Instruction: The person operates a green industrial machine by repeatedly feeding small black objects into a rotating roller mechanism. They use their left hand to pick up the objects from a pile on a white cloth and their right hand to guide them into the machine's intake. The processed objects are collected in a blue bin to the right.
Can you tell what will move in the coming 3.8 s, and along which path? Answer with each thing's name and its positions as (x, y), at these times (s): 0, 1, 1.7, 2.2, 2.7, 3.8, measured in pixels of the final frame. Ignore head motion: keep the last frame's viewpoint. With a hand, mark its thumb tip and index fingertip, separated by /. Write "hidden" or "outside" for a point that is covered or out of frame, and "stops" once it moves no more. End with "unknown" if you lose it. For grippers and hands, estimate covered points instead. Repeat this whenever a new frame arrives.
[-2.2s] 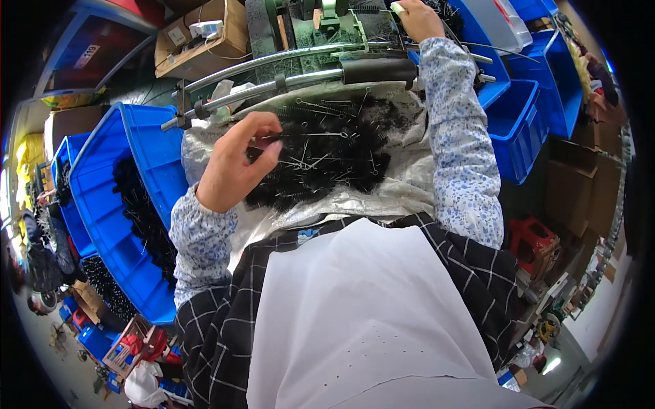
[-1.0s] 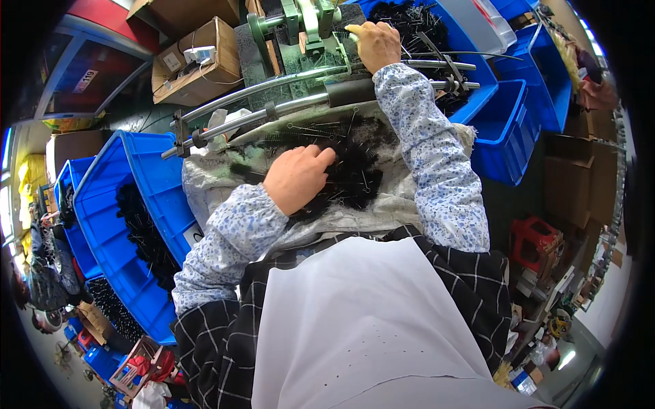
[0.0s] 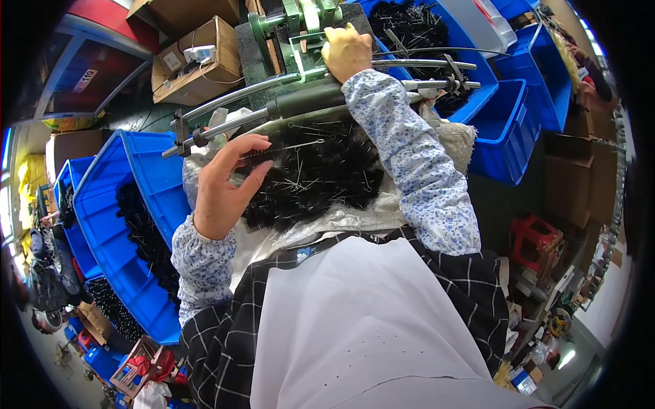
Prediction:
sliding machine carriage with dark sleeve: (312, 99) (365, 86) (359, 92) (357, 93) (324, 99) (362, 90)
black wire-stem brush: (277, 150) (321, 118) (340, 32) (349, 31) (319, 37) hidden
black wire-stem brush: hidden hidden hidden (287, 176) (297, 153) (349, 32)
left hand: (264, 166)/(263, 143) (314, 135)/(318, 118) (305, 209)/(315, 197) (285, 188)/(288, 165) (279, 169)/(283, 150) (334, 179)/(340, 152)
right hand: (327, 44)/(329, 35) (342, 104)/(334, 93) (360, 35)/(351, 26) (361, 40)/(364, 26) (336, 42)/(339, 34) (363, 40)/(358, 30)

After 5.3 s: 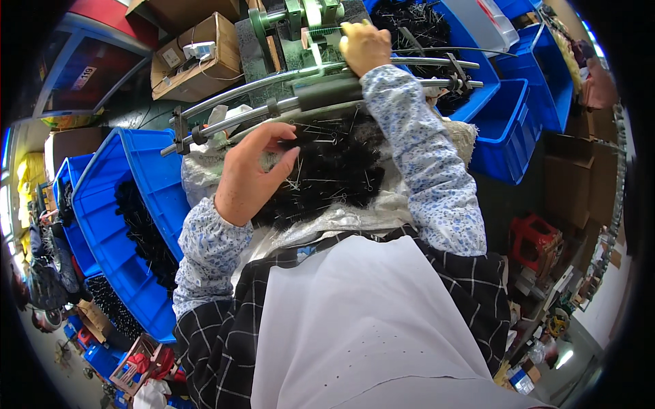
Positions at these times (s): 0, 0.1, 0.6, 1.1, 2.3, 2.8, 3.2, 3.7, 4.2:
sliding machine carriage with dark sleeve: (334, 93) (357, 89) (363, 89) (365, 87) (313, 98) (370, 88) (368, 83) (362, 90) (361, 88)
black wire-stem brush: (326, 32) (349, 27) hidden hidden hidden hidden hidden hidden hidden
black wire-stem brush: (299, 142) (298, 138) (334, 117) (350, 30) (312, 34) (364, 24) hidden hidden hidden
black wire-stem brush: hidden hidden hidden hidden (310, 147) (328, 123) (325, 90) (341, 29) (353, 25)
left hand: (293, 153)/(290, 136) (288, 151)/(284, 133) (318, 127)/(317, 111) (330, 165)/(341, 150) (311, 158)/(312, 140) (319, 137)/(319, 122) (324, 105)/(315, 85) (321, 165)/(330, 151) (305, 160)/(313, 140)
right hand: (344, 39)/(346, 28) (360, 38)/(362, 25) (400, 30)/(401, 23) (366, 35)/(360, 27) (329, 41)/(332, 33) (391, 21)/(392, 20) (342, 90)/(332, 79) (358, 33)/(351, 24) (365, 35)/(367, 20)

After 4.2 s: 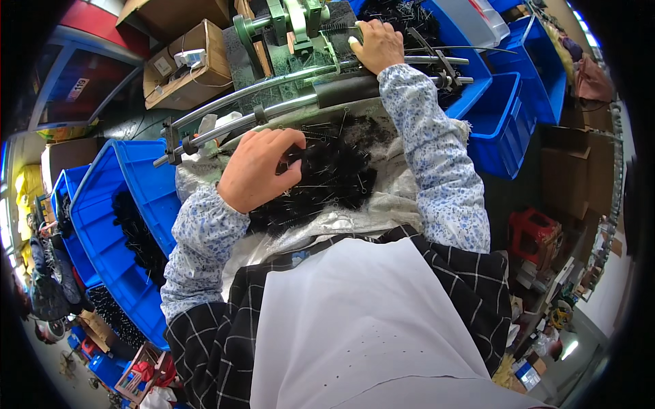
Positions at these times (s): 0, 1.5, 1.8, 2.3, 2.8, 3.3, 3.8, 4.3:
sliding machine carriage with dark sleeve: (351, 90) (351, 86) (351, 91) (347, 92) (314, 99) (352, 89) (348, 87) (354, 91)
black wire-stem brush: (296, 153) (308, 94) (330, 31) (320, 28) (308, 36) (338, 29) hidden hidden
black wire-stem brush: hidden hidden hidden hidden (296, 138) (274, 125) (324, 75) (335, 32)
left hand: (295, 166)/(301, 145) (313, 116)/(303, 92) (305, 153)/(295, 139) (302, 160)/(298, 139) (296, 158)/(301, 121) (276, 132)/(269, 111) (316, 106)/(310, 90) (303, 180)/(311, 168)
right hand: (354, 37)/(355, 21) (327, 88)/(321, 79) (351, 35)/(341, 27) (338, 33)/(332, 22) (325, 41)/(328, 37) (355, 29)/(360, 28) (348, 65)/(346, 53) (355, 35)/(347, 29)

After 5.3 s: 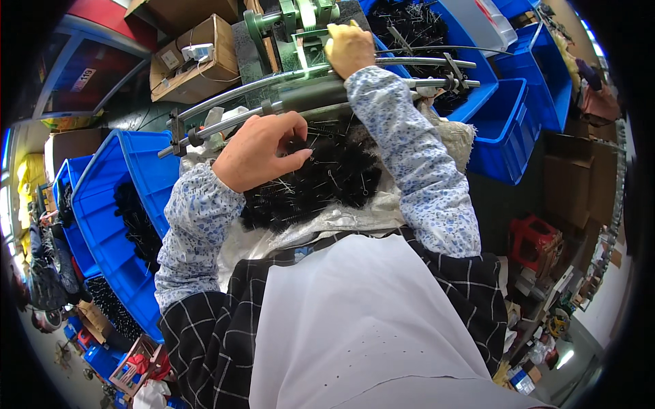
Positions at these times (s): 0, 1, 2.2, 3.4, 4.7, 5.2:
sliding machine carriage with dark sleeve: (318, 96) hidden (358, 89) (363, 86) (360, 89) (309, 98)
black wire-stem brush: (300, 144) (333, 91) (349, 27) hidden hidden hidden
black wire-stem brush: hidden hidden (324, 157) (351, 86) (351, 28) (306, 34)
black wire-stem brush: hidden hidden hidden hidden (328, 134) (315, 129)
left hand: (305, 154)/(297, 138) (331, 105)/(329, 85) (319, 165)/(328, 152) (338, 96)/(339, 79) (323, 145)/(325, 124) (313, 141)/(316, 118)
right hand: (328, 40)/(330, 32) (361, 82)/(357, 65) (361, 37)/(365, 24) (379, 40)/(377, 31) (363, 39)/(367, 23) (324, 41)/(326, 32)

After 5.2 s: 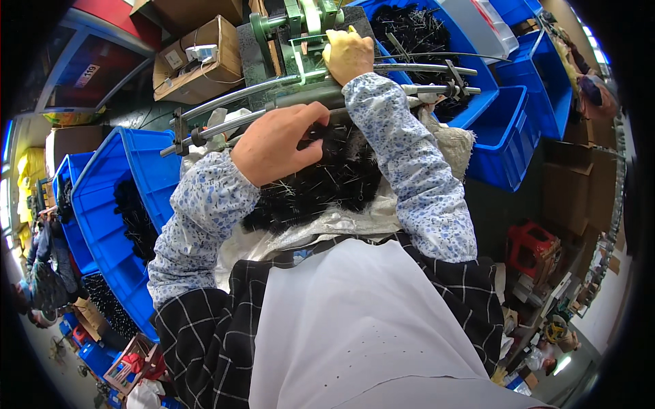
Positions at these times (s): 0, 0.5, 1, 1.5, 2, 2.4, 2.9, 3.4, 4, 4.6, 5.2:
sliding machine carriage with dark sleeve: (312, 101) (364, 93) (360, 92) (363, 94) (363, 95) (311, 102) (366, 92) (360, 93) (362, 95) (337, 98) (363, 93)
black wire-stem brush: (311, 38) (359, 33) hidden hidden hidden hidden hidden hidden hidden hidden hidden
black wire-stem brush: (318, 133) (339, 117) (330, 72) (344, 35) (353, 32) (311, 39) (359, 32) hidden hidden hidden hidden
black wire-stem brush: hidden hidden hidden hidden (321, 138) (318, 126) (339, 120) (337, 76) (343, 33) (331, 35) (354, 33)
black wire-stem brush: hidden hidden hidden hidden hidden hidden hidden hidden hidden (319, 178) (310, 128)
left hand: (316, 144)/(319, 121) (324, 126)/(331, 108) (332, 105)/(329, 80) (329, 164)/(338, 148) (325, 151)/(320, 132) (320, 139)/(322, 119) (325, 128)/(329, 110) (334, 106)/(332, 81) (327, 182)/(334, 169) (311, 185)/(325, 174) (309, 140)/(316, 125)
right hand: (328, 46)/(331, 36) (383, 29)/(381, 27) (358, 70)/(348, 58) (362, 39)/(354, 31) (366, 43)/(369, 29) (328, 45)/(331, 40) (382, 30)/(383, 30) (355, 76)/(351, 63) (358, 39)/(352, 30) (345, 45)/(348, 33) (374, 30)/(377, 28)

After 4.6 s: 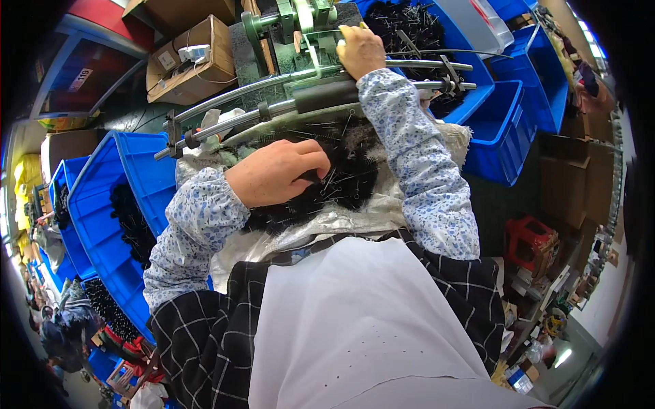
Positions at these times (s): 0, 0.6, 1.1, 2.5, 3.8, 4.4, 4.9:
sliding machine carriage with dark sleeve: (331, 96) (357, 90) hidden (314, 99) (354, 92) (351, 92) (330, 95)
black wire-stem brush: (323, 33) (347, 30) hidden hidden hidden hidden hidden
black wire-stem brush: (314, 177) (304, 127) (330, 88) (311, 35) hidden hidden hidden
black wire-stem brush: hidden hidden hidden hidden (343, 37) (327, 29) (324, 34)
left hand: (306, 184)/(320, 173) (303, 139)/(309, 124) (330, 99)/(330, 79) (342, 189)/(350, 170) (320, 142)/(325, 116) (320, 155)/(324, 137) (315, 146)/(319, 126)
right hand: (339, 42)/(341, 30) (368, 27)/(370, 25) (352, 84)/(344, 70) (326, 42)/(328, 34) (357, 44)/(350, 37) (343, 31)/(335, 25) (340, 43)/(342, 30)

